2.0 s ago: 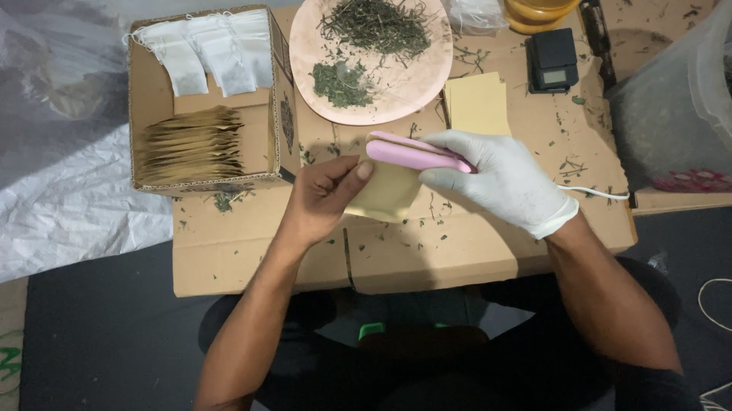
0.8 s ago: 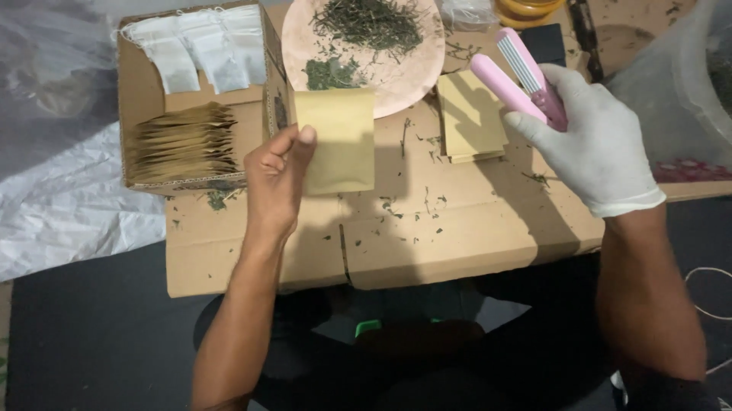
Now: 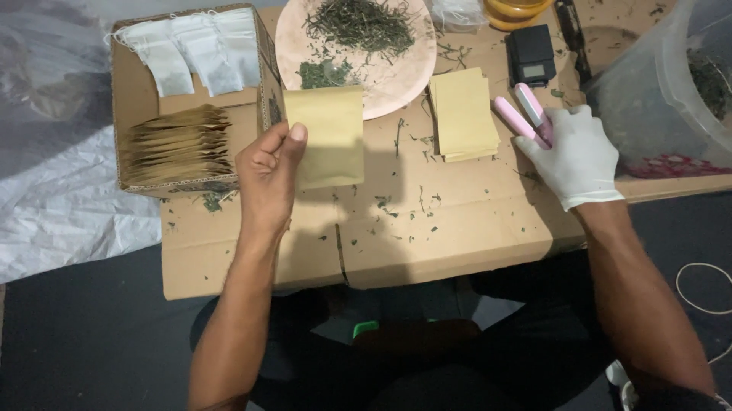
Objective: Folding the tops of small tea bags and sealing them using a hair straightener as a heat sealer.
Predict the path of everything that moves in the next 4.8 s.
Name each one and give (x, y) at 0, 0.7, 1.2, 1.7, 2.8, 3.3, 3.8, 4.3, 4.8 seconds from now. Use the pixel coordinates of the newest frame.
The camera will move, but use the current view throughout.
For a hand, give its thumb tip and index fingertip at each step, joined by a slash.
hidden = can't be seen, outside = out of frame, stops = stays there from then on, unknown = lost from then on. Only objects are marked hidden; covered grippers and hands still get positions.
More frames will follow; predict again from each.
pink hair straightener: (527, 119) (530, 137) stops
brown paper pouch: (326, 136) (333, 135) (340, 132) (349, 127) (363, 169) (190, 76) (170, 79) (180, 96) (184, 99)
left hand: (300, 132)/(313, 128) (307, 132)/(320, 126) (306, 135)/(328, 143) (309, 134)/(314, 126) (354, 174)/(359, 165) (153, 74)/(163, 61) (133, 74)/(138, 57) (150, 96)/(153, 85) (158, 98)/(161, 92)
right hand: (522, 142)/(549, 140) (524, 110)/(560, 105) (398, 160)/(389, 140) (402, 144)/(398, 137) (387, 168)/(374, 156) (380, 167)/(372, 147) (359, 186)/(352, 174) stops

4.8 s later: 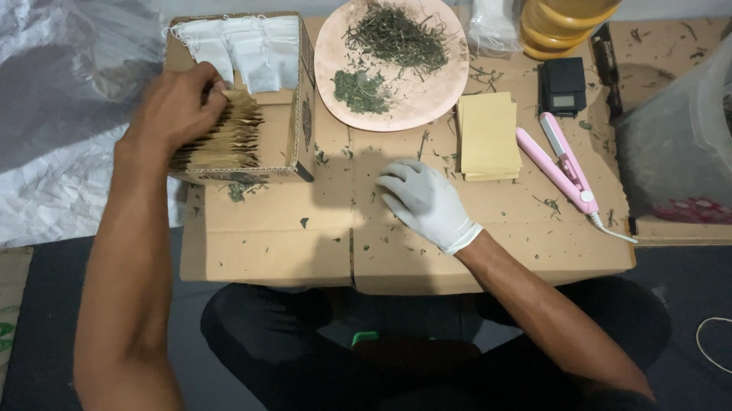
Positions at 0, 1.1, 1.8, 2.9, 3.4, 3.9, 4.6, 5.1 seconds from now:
left hand: (211, 95)/(214, 90) (237, 76)/(231, 103) (376, 220)/(376, 197) (372, 210)/(375, 187) (343, 217)/(343, 203) (187, 52)/(181, 45) (219, 87)/(214, 77) (205, 67)/(199, 62)
right hand: (386, 194)/(380, 180) (381, 189)/(380, 176) (393, 180)/(388, 166) (391, 186)/(387, 167) (393, 187)/(387, 168) (393, 186)/(391, 165) stops

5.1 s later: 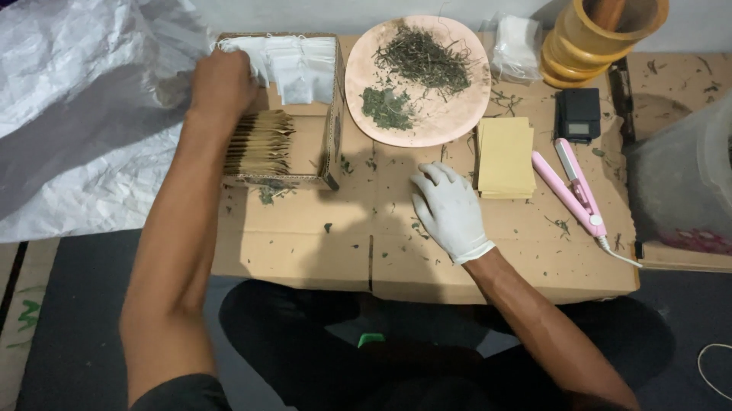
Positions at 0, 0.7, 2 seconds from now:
white tea bag: (256, 66) (353, 133) (448, 167)
left hand: (244, 78)/(238, 73) (353, 166)/(357, 145) (418, 209)/(411, 202)
right hand: (416, 197)/(415, 176) (431, 176)/(425, 165) (454, 170)/(444, 160)

